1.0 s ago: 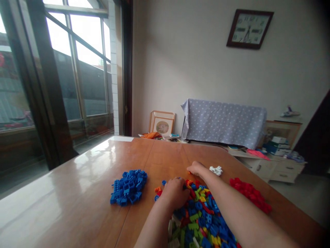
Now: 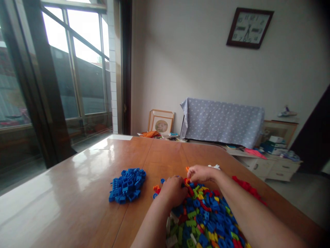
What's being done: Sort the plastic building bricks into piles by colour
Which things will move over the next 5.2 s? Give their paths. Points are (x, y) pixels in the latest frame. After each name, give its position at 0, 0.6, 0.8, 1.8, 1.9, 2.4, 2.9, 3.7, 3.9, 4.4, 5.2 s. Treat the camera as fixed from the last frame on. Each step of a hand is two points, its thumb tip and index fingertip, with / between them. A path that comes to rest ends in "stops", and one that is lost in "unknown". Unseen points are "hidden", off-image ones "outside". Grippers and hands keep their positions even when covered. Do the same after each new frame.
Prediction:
orange brick: (188, 180) (194, 167) (192, 169) stops
long red brick: hidden hidden hidden (184, 182) (184, 182) (192, 189) (195, 191) (201, 193) (203, 193) (202, 187) (190, 175)
left hand: (185, 190)/(185, 189) (185, 191)/(185, 189) (185, 190)/(185, 189) (182, 189)/(185, 183) (182, 189)/(185, 183) (188, 192)/(191, 191) (190, 192)/(196, 189) (197, 195)/(201, 193) (199, 194)/(203, 190) (204, 190)/(200, 189) (188, 179)/(186, 179)
right hand: (193, 183)/(189, 180) (193, 170)/(197, 173) (193, 171)/(195, 173) unknown

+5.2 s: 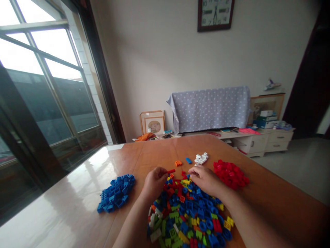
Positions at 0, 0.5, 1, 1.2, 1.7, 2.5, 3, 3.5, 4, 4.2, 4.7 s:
long red brick: (171, 172) (172, 175) (175, 181) (177, 182) (176, 180) (176, 177) (175, 178) (176, 176) (176, 174) (177, 176) (176, 177)
long red brick: hidden hidden hidden hidden (181, 185) (178, 179) (178, 179) (178, 175) (178, 171) (178, 175) (178, 177)
left hand: (168, 176)/(168, 176) (168, 179)/(169, 177) (172, 185)/(174, 183) (174, 187)/(176, 185) (176, 192)/(178, 185) (179, 183)/(179, 177) (179, 184)/(178, 179) (179, 182)/(177, 178) (175, 173)/(175, 177) (176, 174)/(177, 179) (176, 174)/(176, 180)
right hand: (192, 176)/(189, 175) (186, 184)/(185, 187) (187, 182)/(180, 176) (186, 186)/(178, 181) (186, 187)/(180, 184) (181, 181)/(179, 180) (181, 180)/(180, 181) (182, 179)/(178, 179) (183, 174)/(180, 174) (183, 176)/(179, 176) (180, 179)/(177, 178)

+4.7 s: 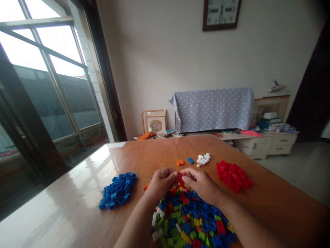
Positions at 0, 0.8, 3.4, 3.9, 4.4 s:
long red brick: (179, 176) (180, 178) hidden (143, 179) hidden
long red brick: (181, 176) (182, 178) hidden (147, 177) hidden
right hand: (184, 179)/(180, 177) (185, 178)/(188, 183) (189, 174)/(189, 178) stops

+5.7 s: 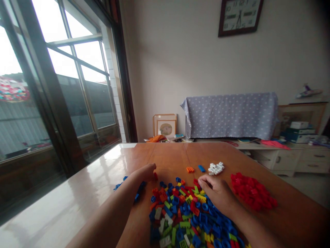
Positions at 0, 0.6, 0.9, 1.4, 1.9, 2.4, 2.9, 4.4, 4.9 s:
right hand: (201, 182)/(200, 187) (201, 182)/(201, 188) (199, 184)/(199, 188) (187, 225)/(181, 193) (193, 203)/(187, 199) (194, 200)/(189, 198) (189, 200)/(186, 196) (160, 177)/(163, 179) unknown

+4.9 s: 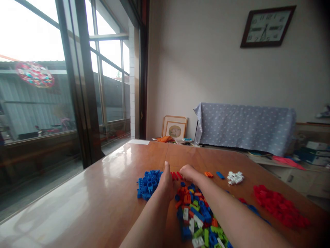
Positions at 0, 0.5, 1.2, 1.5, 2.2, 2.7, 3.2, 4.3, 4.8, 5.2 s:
blue brick: hidden hidden hidden hidden hidden hidden (205, 204) (167, 169) hidden hidden
left hand: (167, 162)/(176, 172) (168, 162)/(177, 173) (199, 188)/(200, 188) (198, 200)/(206, 199) (201, 207)/(208, 205) (208, 213)/(209, 207) (209, 214)/(212, 210) (168, 165)/(167, 165) (156, 163)/(155, 162) (208, 188)/(204, 187)

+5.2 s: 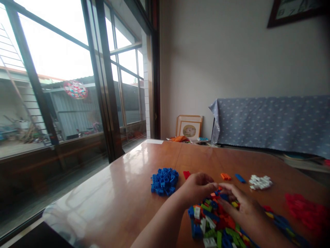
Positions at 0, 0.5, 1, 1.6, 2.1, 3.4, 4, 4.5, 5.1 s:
blue brick: hidden (218, 195) (171, 173) (172, 174) hidden hidden hidden hidden hidden
blue brick: hidden hidden hidden hidden hidden hidden (234, 209) (232, 199) (228, 193)
left hand: (219, 188)/(216, 187) (219, 196)/(216, 188) (171, 166)/(170, 167) (169, 166)/(171, 165) (202, 190)/(205, 188) (209, 197)/(213, 199) (217, 201)/(219, 201) (221, 200)/(226, 199) (232, 199)/(224, 188)
right hand: (221, 200)/(219, 187) (221, 201)/(217, 186) (228, 195)/(224, 188) (237, 191)/(233, 187) (237, 201)/(231, 201) (253, 230)/(239, 211) (242, 218)/(236, 212) (236, 203)/(229, 196) (231, 200)/(223, 190)

